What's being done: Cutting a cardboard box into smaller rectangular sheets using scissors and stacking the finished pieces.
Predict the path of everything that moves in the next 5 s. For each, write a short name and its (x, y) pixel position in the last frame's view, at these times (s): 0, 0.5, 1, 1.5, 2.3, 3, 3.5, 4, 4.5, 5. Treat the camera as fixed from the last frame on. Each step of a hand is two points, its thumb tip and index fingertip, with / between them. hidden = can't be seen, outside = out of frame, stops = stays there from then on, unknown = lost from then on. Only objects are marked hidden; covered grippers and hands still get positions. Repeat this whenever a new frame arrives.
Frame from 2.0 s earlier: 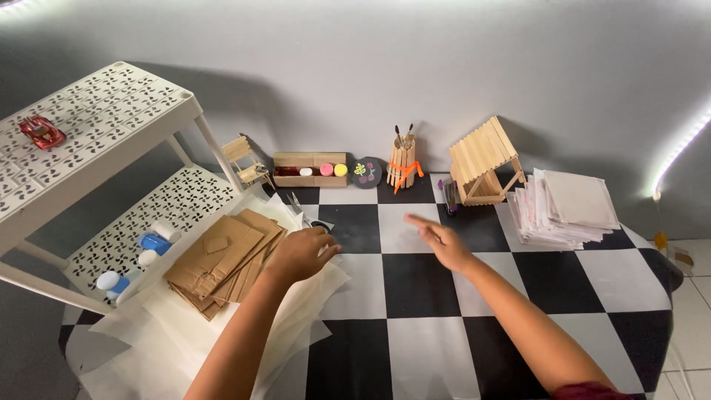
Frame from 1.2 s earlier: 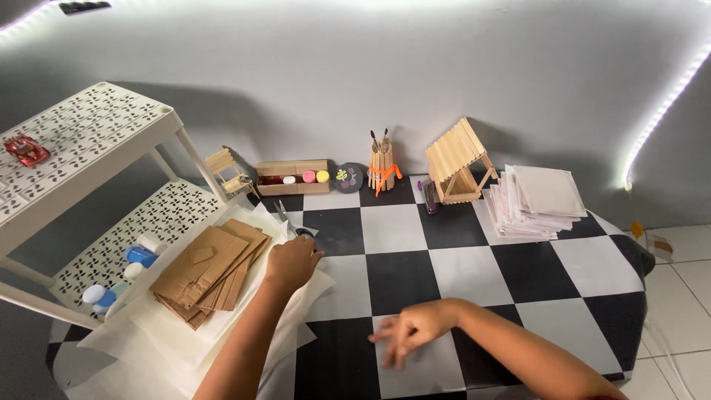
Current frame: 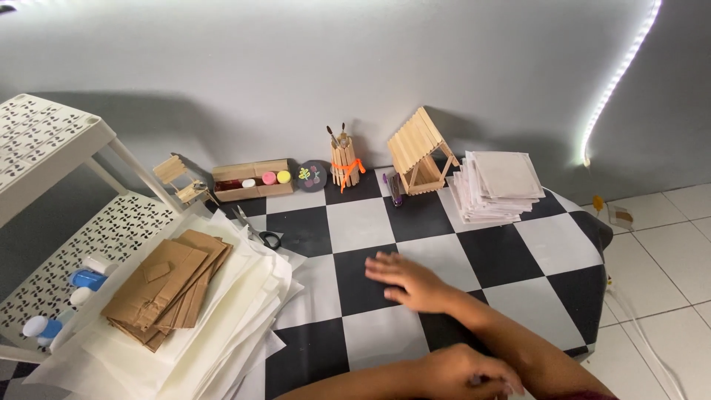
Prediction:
thin white paper sheet: hidden hidden hidden hidden (239, 290) (273, 250) (338, 259) (335, 259) (365, 265) (368, 269)
rectangular brown cardboard piece: hidden hidden hidden hidden hidden hidden (188, 258) (209, 226) (349, 224) (343, 234)
left hand: (506, 387)/(520, 392) (471, 373)/(485, 363) (369, 293)/(370, 243) (113, 291)/(116, 277) (199, 312)/(187, 284) (183, 315)/(187, 285) (231, 262)/(229, 253) (186, 220)/(183, 213) (315, 243)/(312, 233) (318, 240)/(294, 219)
right hand: (384, 292)/(365, 271) (462, 274)/(455, 255) (341, 246)/(326, 239) (181, 381)/(166, 383) (250, 264)/(241, 269) (301, 214)/(307, 202) (358, 225)/(354, 202) (357, 224)/(352, 204) (376, 195)/(373, 187) (370, 200)/(368, 185)

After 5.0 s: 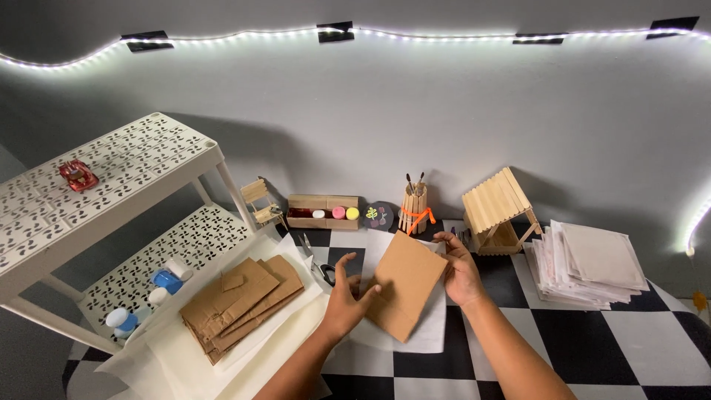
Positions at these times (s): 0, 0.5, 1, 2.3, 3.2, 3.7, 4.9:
thin white paper sheet: (424, 328) (345, 259) (339, 267) (410, 253) (295, 199) (359, 226) (341, 214)
rectangular brown cardboard piece: (404, 284) (383, 278) (381, 290) (383, 279) (288, 236) (333, 252) (321, 243)
black-handled scissors: (317, 263) (317, 263) (317, 263) (317, 263) (350, 285) (428, 287) (407, 296)
left hand: (379, 287)/(357, 258) (359, 277)/(330, 254) (366, 276)/(353, 265) (373, 286)/(346, 256) (286, 246)/(238, 259) (325, 260)/(288, 248) (309, 257)/(285, 244)
right hand: (437, 253)/(438, 237) (406, 275)/(402, 266) (397, 275)/(411, 285) (398, 279)/(403, 276) (344, 280)/(339, 281) (443, 310)/(439, 288) (415, 313)/(400, 304)

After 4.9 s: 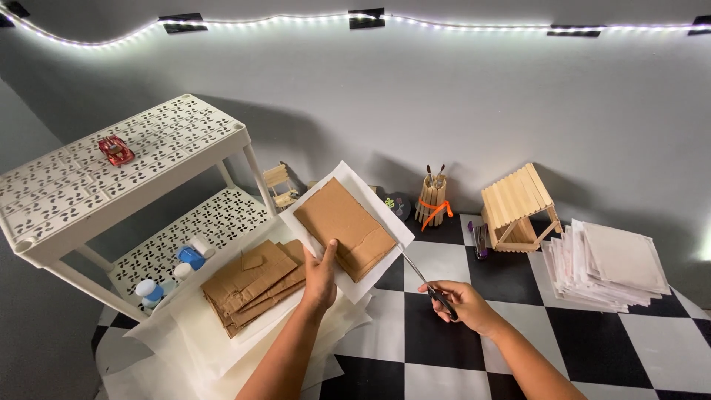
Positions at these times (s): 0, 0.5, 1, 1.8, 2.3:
thin white paper sheet: (366, 200) (366, 201) (357, 196) (358, 197) (391, 220)
rectangular brown cardboard piece: (344, 228) (344, 228) (337, 225) (339, 227) (363, 239)
black-handled scissors: (427, 284) (428, 285) (414, 297) (403, 316) (466, 307)
left hand: (333, 241)/(309, 227) (331, 240)/(308, 227) (326, 239)/(304, 228) (329, 242)/(304, 231) (345, 247)/(336, 233)
right hand: (435, 302)/(419, 292) (434, 302)/(421, 294) (422, 315)/(408, 311) (413, 327)/(400, 326) (473, 319)/(453, 317)

